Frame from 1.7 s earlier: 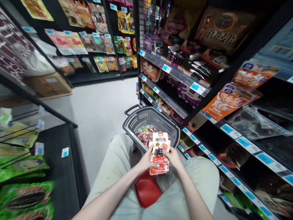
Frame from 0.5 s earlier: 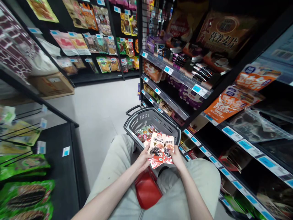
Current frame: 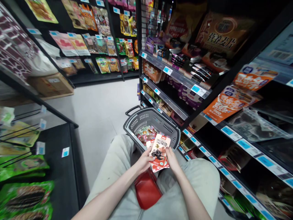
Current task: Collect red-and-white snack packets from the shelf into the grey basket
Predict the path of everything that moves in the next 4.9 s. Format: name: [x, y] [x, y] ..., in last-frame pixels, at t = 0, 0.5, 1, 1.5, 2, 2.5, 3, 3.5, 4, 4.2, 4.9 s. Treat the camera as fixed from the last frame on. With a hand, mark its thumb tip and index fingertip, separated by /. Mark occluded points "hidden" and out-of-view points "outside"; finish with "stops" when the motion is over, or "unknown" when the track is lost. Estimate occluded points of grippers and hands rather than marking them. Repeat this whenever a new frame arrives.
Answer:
stack of red-and-white snack packets: [159, 152] [159, 153] [158, 152] [156, 154] [155, 156] [157, 153] [157, 154] [155, 154] [154, 154] [153, 153] [155, 154]
left hand: [156, 159]/[158, 145] [155, 153]/[157, 147] [154, 151]/[153, 144] [154, 152]/[153, 146] [156, 155]/[157, 150] [154, 150]/[156, 146] [155, 151]/[155, 148] [155, 152]/[156, 148] [154, 152]/[156, 149] [152, 151]/[157, 150] [154, 153]/[158, 149]
right hand: [165, 148]/[163, 147] [167, 149]/[166, 147] [172, 149]/[172, 149] [163, 151]/[162, 154] [158, 156]/[158, 152] [161, 153]/[162, 149] [168, 150]/[169, 146] [163, 152]/[164, 143] [173, 147]/[176, 146] [174, 147]/[176, 147] [165, 151]/[165, 150]

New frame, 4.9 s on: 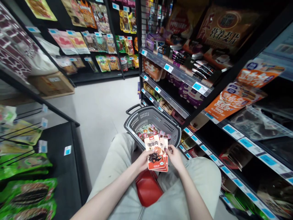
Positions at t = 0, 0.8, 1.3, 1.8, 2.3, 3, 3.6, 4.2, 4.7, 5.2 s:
left hand: [155, 151]/[159, 147] [158, 153]/[158, 148] [155, 150]/[155, 146] [155, 149]/[156, 146] [155, 149]/[156, 146] [151, 145]/[153, 143] [156, 149]/[159, 148] [154, 148]/[157, 147] [157, 152]/[157, 147] [157, 152]/[157, 146]
right hand: [166, 149]/[166, 148] [164, 151]/[166, 151] [164, 153]/[161, 149] [154, 160]/[151, 154] [163, 151]/[164, 152] [182, 144]/[181, 143] [168, 148]/[168, 149] [164, 152]/[166, 153] [156, 159]/[154, 156] [165, 150]/[163, 149]

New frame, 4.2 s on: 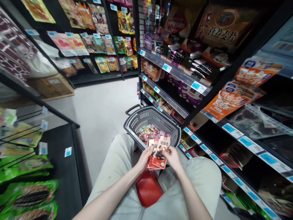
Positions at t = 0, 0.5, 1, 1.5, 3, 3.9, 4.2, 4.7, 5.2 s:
left hand: [154, 148]/[156, 147] [157, 152]/[157, 147] [157, 153]/[156, 147] [157, 153]/[157, 149] [157, 154]/[157, 153] [158, 155]/[157, 158] stops
right hand: [164, 152]/[166, 154] [155, 159]/[154, 157] [164, 150]/[163, 149] [160, 151]/[162, 152] [161, 151]/[160, 148] [161, 153]/[162, 148] [161, 154]/[162, 146] [161, 152]/[162, 147] [164, 149]/[164, 145]

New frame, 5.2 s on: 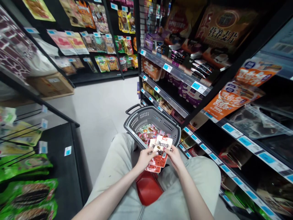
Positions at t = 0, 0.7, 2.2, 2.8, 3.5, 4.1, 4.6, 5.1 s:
stack of red-and-white snack packets: [159, 153] [158, 154] [160, 156] [161, 157] [160, 157] [159, 155] [150, 150] [154, 152]
left hand: [157, 153]/[154, 157] [157, 152]/[158, 155] [158, 154]/[159, 158] [158, 153]/[158, 158] [159, 157]/[159, 158] [157, 154]/[158, 156] [151, 148]/[150, 145] [156, 153]/[149, 138]
right hand: [164, 149]/[164, 144] [160, 152]/[161, 149] [162, 150]/[161, 146] [162, 149]/[162, 145] [164, 148]/[163, 144] [166, 146]/[165, 144] [176, 143]/[176, 139] [159, 148]/[160, 146]

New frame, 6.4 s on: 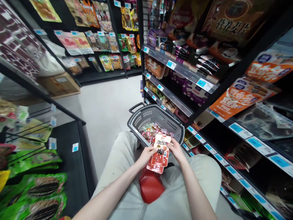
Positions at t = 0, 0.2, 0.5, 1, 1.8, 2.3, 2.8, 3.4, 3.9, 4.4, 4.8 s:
stack of red-and-white snack packets: [159, 153] [161, 155] [162, 160] [162, 163] [162, 163] [162, 164] [162, 167] [166, 158] [161, 152] [160, 151] [159, 149]
left hand: [158, 149]/[159, 152] [160, 152]/[161, 154] [162, 158]/[163, 160] [164, 166]/[166, 157] [164, 167]/[167, 158] [165, 165]/[167, 157] [164, 164]/[169, 163] [166, 161]/[167, 163] [161, 156]/[161, 158] [157, 148]/[157, 154] [156, 148]/[157, 152]
right hand: [167, 144]/[166, 139] [167, 145]/[166, 141] [167, 148]/[165, 143] [165, 150]/[162, 147] [165, 151]/[162, 148] [165, 150]/[163, 148] [170, 144]/[169, 147] [173, 140]/[170, 140] [168, 147]/[168, 147] [166, 146]/[164, 146] [166, 145]/[163, 147]

